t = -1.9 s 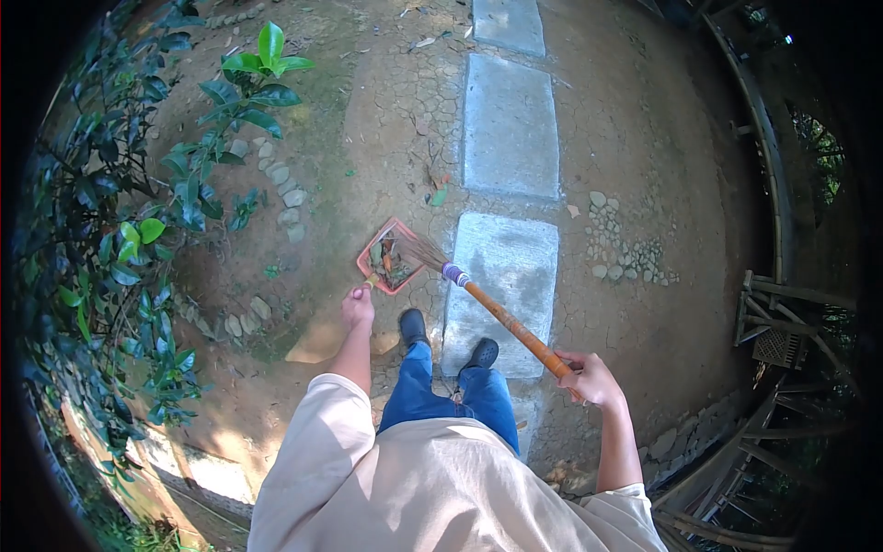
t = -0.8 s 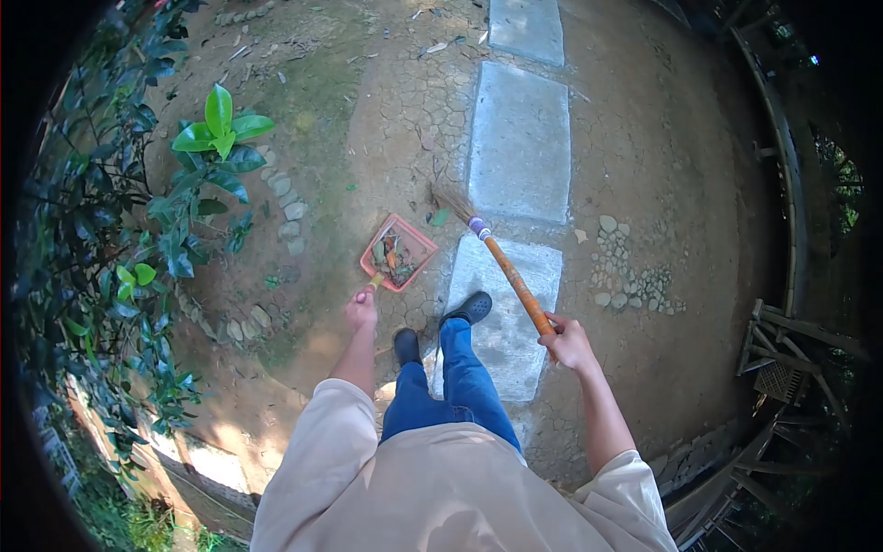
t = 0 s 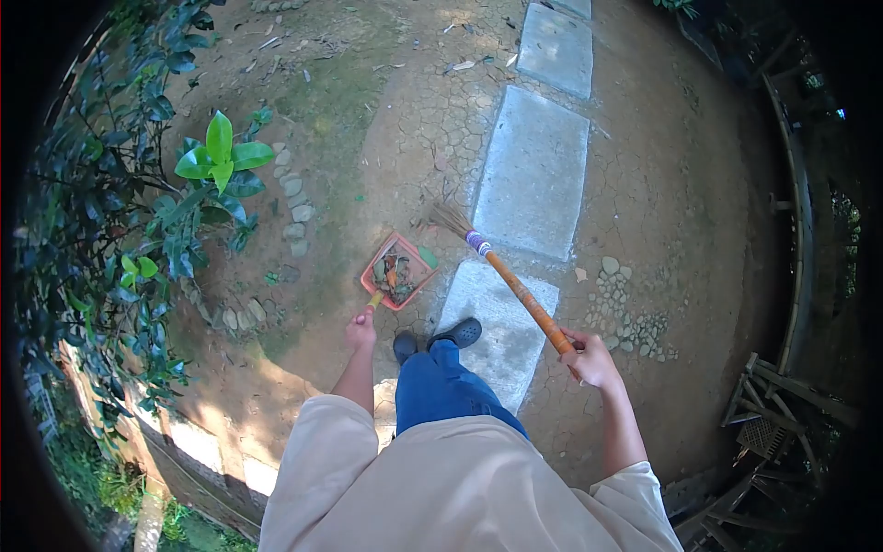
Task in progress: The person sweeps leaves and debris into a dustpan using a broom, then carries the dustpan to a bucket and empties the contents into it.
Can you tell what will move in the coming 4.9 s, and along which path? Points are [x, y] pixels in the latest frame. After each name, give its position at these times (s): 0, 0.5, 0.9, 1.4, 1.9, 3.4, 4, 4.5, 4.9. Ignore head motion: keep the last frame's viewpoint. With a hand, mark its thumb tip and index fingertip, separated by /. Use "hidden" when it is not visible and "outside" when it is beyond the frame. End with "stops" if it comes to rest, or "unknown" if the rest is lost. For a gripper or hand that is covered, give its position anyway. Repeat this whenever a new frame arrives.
stick broom with orange handle and purple collar: [505, 273] [471, 314] [479, 303] [461, 282] [468, 305] [510, 192] [490, 204] [481, 182] [472, 207]
red dustpan with long yellow handle: [396, 272] [389, 275] [387, 279] [377, 281] [380, 280] [397, 214] [397, 208] [390, 207] [385, 206]
pile of leaves and debris: [393, 275] [388, 278] [387, 280] [377, 283] [379, 282] [396, 217] [396, 209] [389, 210] [384, 208]
left hand: [369, 313]/[362, 317] [371, 310]/[366, 315] [364, 312]/[360, 316] [358, 313]/[354, 317] [359, 314]/[352, 317] [372, 246]/[369, 254] [368, 239]/[362, 246] [358, 239]/[349, 244] [359, 238]/[349, 242]
right hand: [563, 360]/[563, 333] [543, 386]/[539, 361] [554, 391]/[550, 360] [510, 348]/[513, 321] [536, 384]/[536, 355] [556, 265]/[558, 247] [567, 280]/[564, 261] [539, 246]/[539, 229] [552, 273]/[547, 254]

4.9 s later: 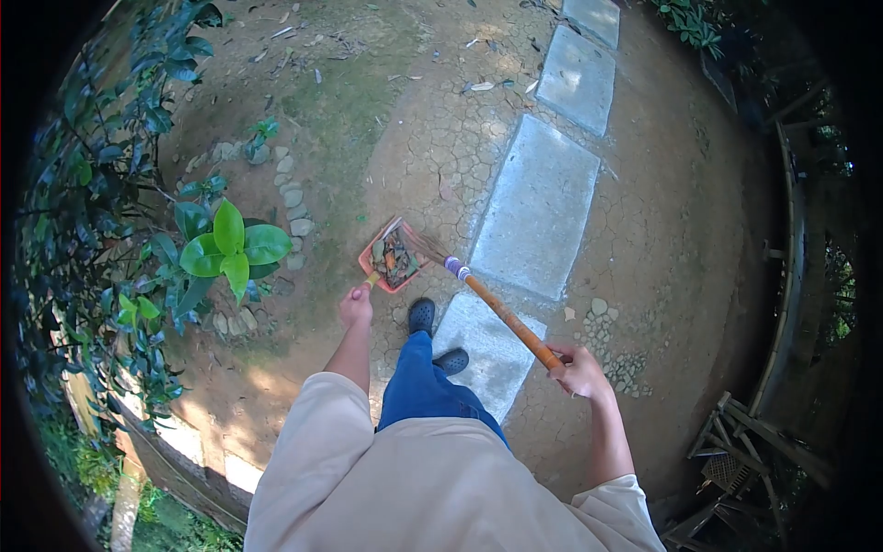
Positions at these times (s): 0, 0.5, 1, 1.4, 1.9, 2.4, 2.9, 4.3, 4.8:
stick broom with orange handle and purple collar: [487, 295] [516, 275] [507, 218] [493, 239] [514, 208] [496, 169] [445, 138] [572, 125] [579, 76]
red dustpan with long yellow handle: [393, 257] [407, 255] [405, 222] [400, 216] [401, 218] [387, 209] [359, 214] [449, 145] [481, 103]
pile of leaves and debris: [392, 258] [405, 256] [404, 224] [400, 219] [399, 221] [386, 212] [358, 216] [448, 150] [478, 106]
left hand: [365, 289]/[354, 289] [366, 288]/[366, 288] [379, 257]/[372, 259] [380, 246]/[375, 248] [369, 251]/[358, 250] [361, 257]/[353, 257] [350, 254]/[341, 259] [403, 170]/[398, 171] [439, 111]/[434, 112]
right hand: [552, 374]/[549, 349] [568, 369]/[569, 343] [544, 291]/[549, 272] [571, 321]/[566, 299] [581, 292]/[578, 270] [570, 221]/[563, 204] [516, 170]/[509, 157] [629, 196]/[619, 181] [628, 131]/[619, 123]

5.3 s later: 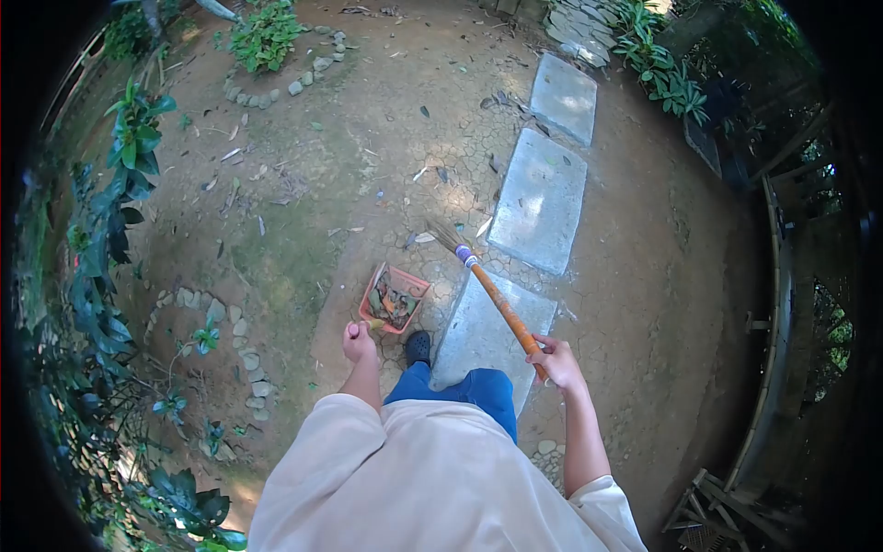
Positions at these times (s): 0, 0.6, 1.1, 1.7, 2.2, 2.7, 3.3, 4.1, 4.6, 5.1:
stick broom with orange handle and purple collar: [490, 288] [472, 236] [475, 257] [474, 276] [481, 257] [464, 263] [490, 255] [469, 274] [512, 263] [519, 250]
red dustpan with long yellow handle: [393, 298] [391, 261] [392, 258] [391, 265] [394, 267] [395, 269] [396, 264] [390, 267] [421, 252] [437, 249]
pile of leaves and debris: [390, 301] [390, 265] [391, 262] [391, 267] [394, 270] [395, 271] [396, 265] [390, 268] [421, 253] [437, 250]
left hand: [362, 322]/[354, 321] [370, 295]/[359, 298] [371, 291]/[359, 293] [371, 300]/[359, 301] [370, 301]/[358, 300] [370, 301]/[358, 301] [368, 291]/[357, 289] [361, 293]/[350, 290] [388, 268]/[378, 264] [410, 263]/[400, 258]
right hand: [530, 360]/[532, 337] [510, 290]/[512, 275] [546, 321]/[540, 304] [538, 330]/[533, 316] [536, 319]/[532, 303] [515, 313]/[512, 297] [542, 319]/[540, 302] [538, 334]/[531, 316] [563, 338]/[562, 321] [550, 305]/[550, 292]

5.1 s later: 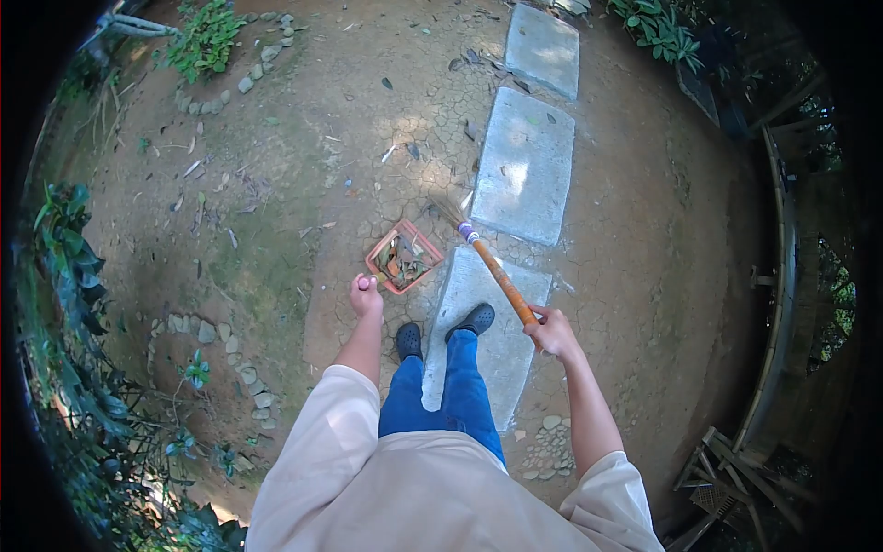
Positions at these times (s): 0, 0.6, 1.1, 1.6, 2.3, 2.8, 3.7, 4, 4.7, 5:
stick broom with orange handle and purple collar: [491, 262] [492, 268] [472, 275] [499, 284] [484, 306] [496, 298] [501, 303] [507, 294] [606, 281] [676, 299]
red dustpan with long yellow handle: [403, 258] [393, 260] [392, 263] [390, 266] [396, 268] [398, 270] [398, 267] [407, 264] [521, 238] [605, 229]
pile of leaves and debris: [403, 259] [392, 261] [391, 265] [388, 267] [396, 270] [397, 269] [398, 268] [405, 264] [520, 239] [605, 230]
left hand: [374, 279]/[363, 274] [361, 283]/[349, 278] [362, 296]/[350, 291] [365, 294]/[353, 286] [373, 291]/[361, 284] [373, 300]/[360, 290] [377, 298]/[366, 288] [382, 288]/[372, 277] [483, 241]/[473, 227] [569, 210]/[561, 196]
right hand: [530, 330]/[531, 308] [554, 351]/[553, 326] [522, 337]/[523, 315] [564, 373]/[561, 347] [543, 379]/[540, 354] [556, 390]/[556, 363] [560, 403]/[560, 374] [556, 393]/[558, 364] [614, 386]/[617, 360] [669, 390]/[670, 368]

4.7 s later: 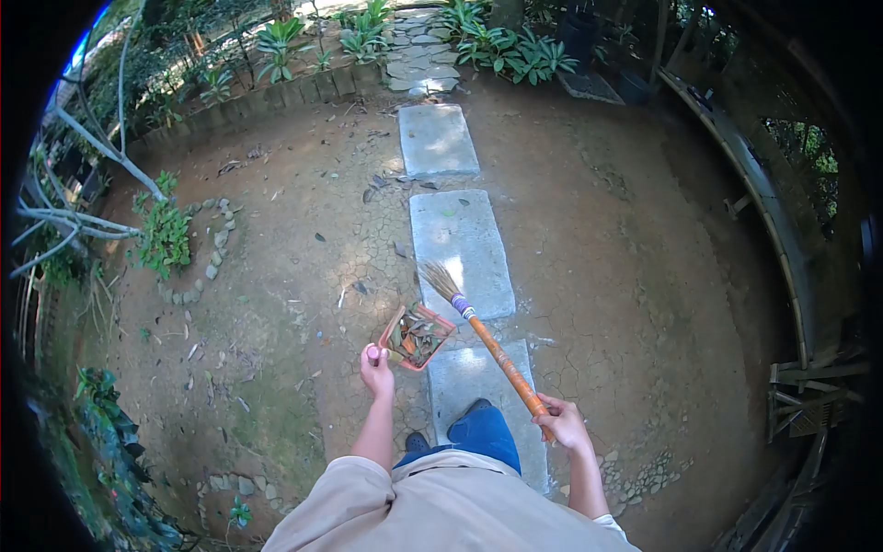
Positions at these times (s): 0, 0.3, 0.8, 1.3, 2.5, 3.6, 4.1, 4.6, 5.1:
stick broom with orange handle and purple collar: [486, 338] [568, 315] [631, 262] [644, 183] [677, 126] [696, 102] [690, 91] [682, 72] [678, 66]
red dustpan with long yellow handle: [415, 335] [481, 292] [560, 230] [595, 161] [647, 109] [672, 89] [670, 78] [665, 60] [663, 52]
pile of leaves and debris: [415, 337] [486, 292] [567, 227] [599, 156] [650, 105] [675, 86] [672, 75] [667, 59] [665, 50]
left hand: [384, 351]/[373, 344] [434, 297]/[422, 290] [515, 211]/[505, 203] [565, 146]/[558, 139] [629, 95]/[625, 91] [661, 79]/[658, 77] [660, 69]/[657, 67] [658, 54]/[655, 52] [657, 46]/[654, 44]
right hand: [536, 423]/[539, 397] [606, 400]/[605, 377] [648, 348]/[649, 334] [659, 232]/[660, 233] [693, 145]/[692, 149] [710, 114]/[708, 118] [703, 102]/[702, 104] [694, 81]/[694, 84] [690, 76]/[690, 78]

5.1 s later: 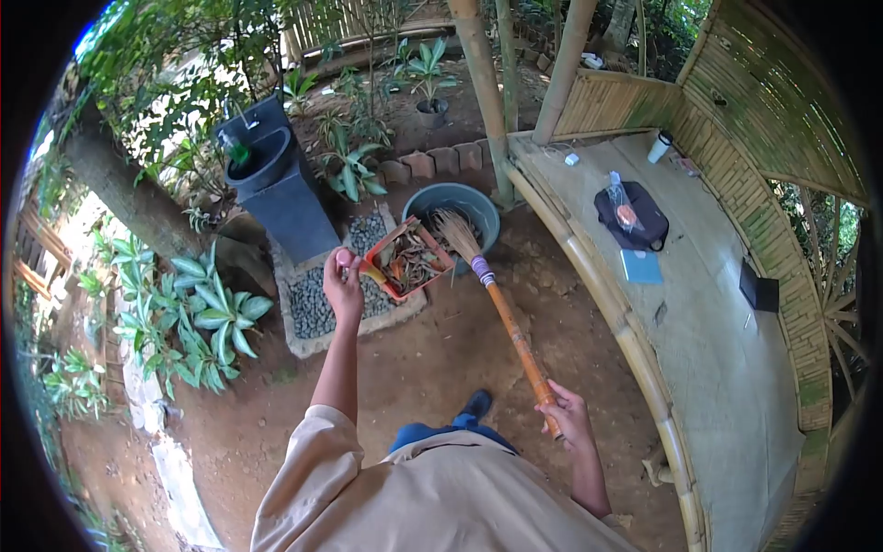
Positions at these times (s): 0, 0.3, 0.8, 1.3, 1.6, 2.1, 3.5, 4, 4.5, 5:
stick broom with orange handle and purple collar: [502, 308] [509, 255] [498, 208] [495, 204] [497, 201] [512, 193] [527, 196] [468, 207] [354, 346] [273, 502]
red dustpan with long yellow handle: [406, 259] [426, 201] [436, 173] [442, 189] [443, 193] [442, 172] [442, 160] [394, 226] [314, 421] outside
pile of leaves and debris: [406, 261] [420, 226] [445, 220] [446, 236] [448, 238] [450, 226] [449, 238] stops
left hand: [357, 258]/[345, 249] [388, 196]/[377, 187] [433, 186]/[435, 180] [430, 214]/[423, 208] [433, 222]/[430, 224] [439, 223]/[428, 211] [427, 200]/[431, 200] [362, 215]/[352, 216] [289, 434]/[277, 436] outside
right hand: [541, 408]/[549, 382] [551, 342]/[556, 322] [525, 270]/[533, 261] [522, 254]/[529, 248] [527, 253]/[534, 247] [548, 252]/[554, 242] [568, 269]/[571, 256] [539, 276]/[536, 257] [448, 370]/[437, 346] [323, 484]/[311, 465]

